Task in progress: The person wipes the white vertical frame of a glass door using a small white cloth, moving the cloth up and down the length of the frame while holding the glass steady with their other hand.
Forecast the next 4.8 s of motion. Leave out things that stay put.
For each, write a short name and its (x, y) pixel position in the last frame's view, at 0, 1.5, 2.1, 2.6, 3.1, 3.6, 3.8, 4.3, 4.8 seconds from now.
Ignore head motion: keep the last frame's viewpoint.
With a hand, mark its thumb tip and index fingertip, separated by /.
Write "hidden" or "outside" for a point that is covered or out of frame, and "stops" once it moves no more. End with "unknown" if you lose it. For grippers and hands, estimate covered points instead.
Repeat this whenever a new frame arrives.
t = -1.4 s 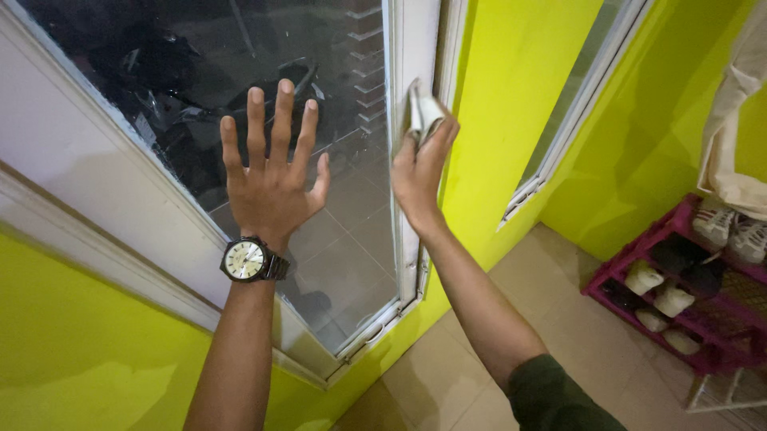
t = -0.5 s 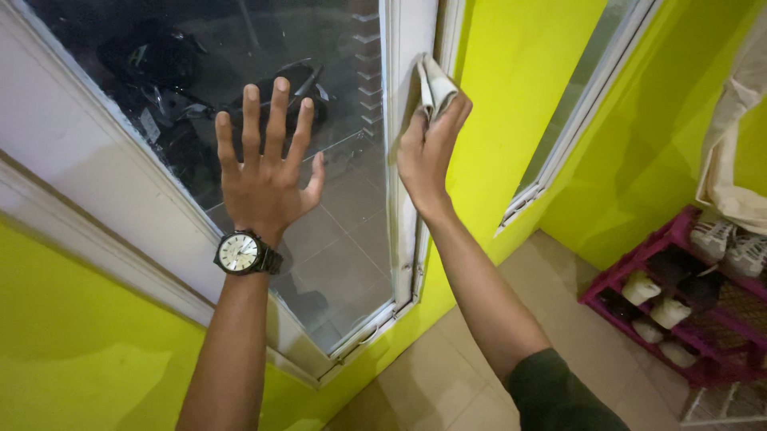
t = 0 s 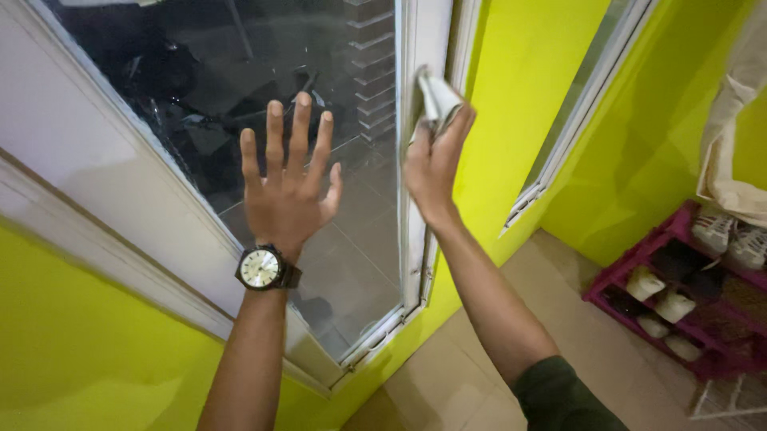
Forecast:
small white cloth: (437, 98) (432, 51) (427, 42) (429, 30) (430, 145) (430, 164) (431, 144) (433, 154) (419, 101)
right hand: (429, 122)/(453, 89) (446, 82)/(418, 76) (441, 81)/(414, 77) (429, 68)/(417, 61) (429, 166)/(411, 159) (432, 181)/(414, 178) (429, 161)/(412, 160) (440, 170)/(415, 168) (430, 126)/(413, 99)

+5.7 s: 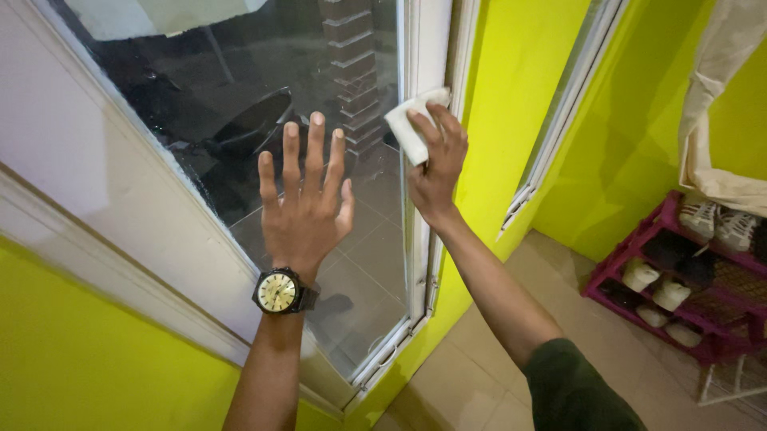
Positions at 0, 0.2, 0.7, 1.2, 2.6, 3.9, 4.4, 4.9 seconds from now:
small white cloth: (416, 122) (417, 76) (420, 110) (421, 140) (469, 125) (471, 77) (470, 64) (458, 144)
left hand: (339, 181)/(336, 133) (340, 181)/(337, 133) (339, 181)/(337, 134) (340, 179)/(334, 134) (343, 218)/(332, 170) stops
right hand: (412, 142)/(414, 111) (423, 112)/(418, 66) (422, 133)/(429, 92) (429, 167)/(424, 131) (477, 144)/(451, 139) (475, 103)/(449, 97) (492, 82)/(457, 71) (471, 161)/(456, 138)

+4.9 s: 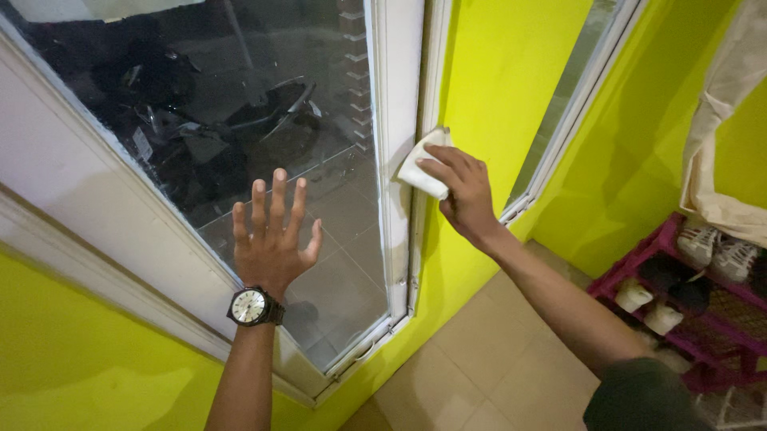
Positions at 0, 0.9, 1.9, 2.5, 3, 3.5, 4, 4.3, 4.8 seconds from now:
small white cloth: (425, 164) (447, 91) (416, 161) (386, 190) (396, 143) (405, 108) (399, 174) (397, 112) (389, 152)
right hand: (439, 181)/(422, 158) (448, 115)/(422, 111) (439, 179)/(404, 164) (402, 203)/(380, 180) (411, 164)/(378, 151) (414, 137)/(384, 132) (405, 189)/(378, 185) (400, 134)/(375, 127) (390, 168)/(381, 149)

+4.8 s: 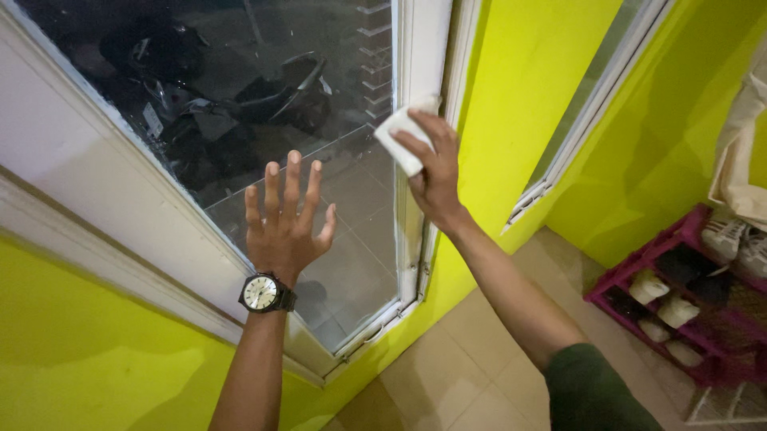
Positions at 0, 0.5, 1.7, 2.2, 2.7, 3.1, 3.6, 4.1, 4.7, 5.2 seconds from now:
small white cloth: (405, 135) (410, 158) (418, 142) (425, 192) (429, 181) (423, 181) (435, 175) (438, 183) (440, 181) (436, 187)
right hand: (406, 153)/(397, 132) (417, 180)/(402, 151) (423, 170)/(415, 134) (431, 211)/(433, 177) (424, 201)/(434, 169) (417, 203)/(431, 171) (425, 198)/(442, 169) (427, 202)/(443, 174) stops

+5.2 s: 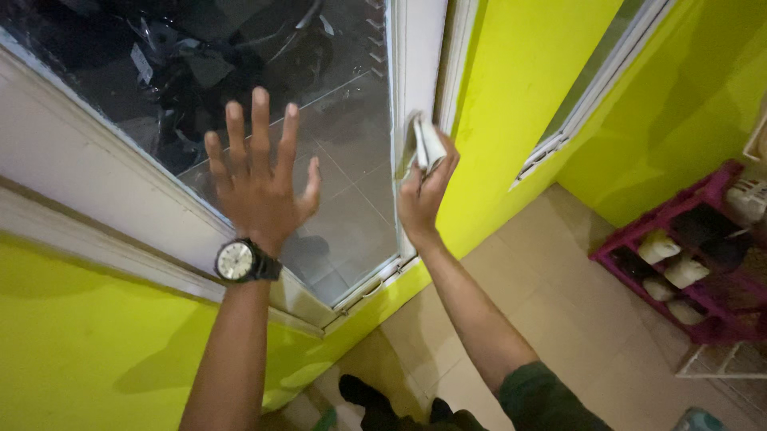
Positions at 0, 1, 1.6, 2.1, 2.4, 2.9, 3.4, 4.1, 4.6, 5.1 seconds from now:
small white cloth: (428, 144) (400, 138) (407, 158) (403, 158) (407, 145) (401, 169) (400, 139) (397, 140) (403, 113) (398, 125)
left hand: (306, 165)/(291, 118) (316, 199)/(306, 153) (313, 196)/(301, 152) (312, 199)/(302, 152) (311, 198)/(300, 152) (313, 200)/(302, 152) (312, 197)/(303, 152) (311, 199)/(302, 154) stops
right hand: (419, 162)/(436, 132) (394, 156)/(408, 125) (410, 179)/(415, 147) (408, 184)/(398, 147) (412, 183)/(402, 139) (405, 194)/(396, 156) (405, 166)/(395, 127) (401, 169)/(393, 130) (391, 155)/(395, 109) (391, 161)/(391, 120)

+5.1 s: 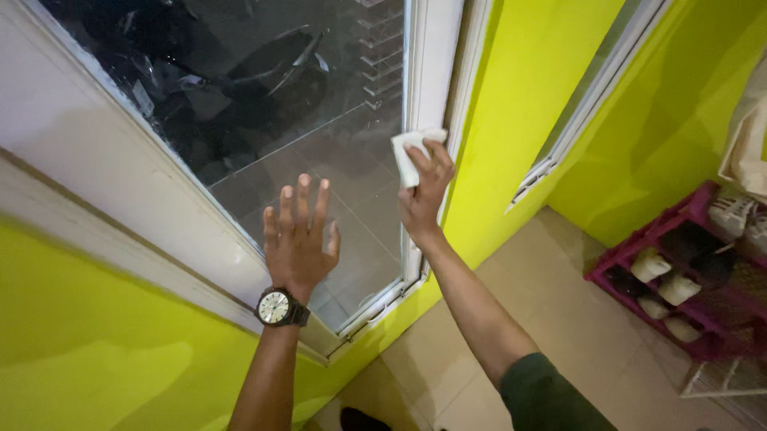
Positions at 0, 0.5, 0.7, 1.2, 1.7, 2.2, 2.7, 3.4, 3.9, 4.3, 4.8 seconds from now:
small white cloth: (415, 154) (416, 111) (409, 161) (412, 110) (409, 62) (404, 128) (407, 118) (404, 126) (441, 91) (434, 105) (417, 111)
left hand: (330, 225)/(325, 185) (332, 227)/(324, 188) (330, 225)/(323, 186) (327, 225)/(320, 186) (316, 167)/(306, 118) (312, 160)/(305, 106) (309, 161)/(302, 107) stops
right hand: (408, 186)/(410, 150) (416, 149)/(408, 105) (409, 189)/(402, 150) (413, 148)/(403, 101) (408, 114)/(399, 55) (405, 163)/(397, 117) (398, 151)/(398, 107) (413, 154)/(420, 104) (427, 122)/(453, 82) (424, 134)/(448, 98) (413, 139)/(436, 104)

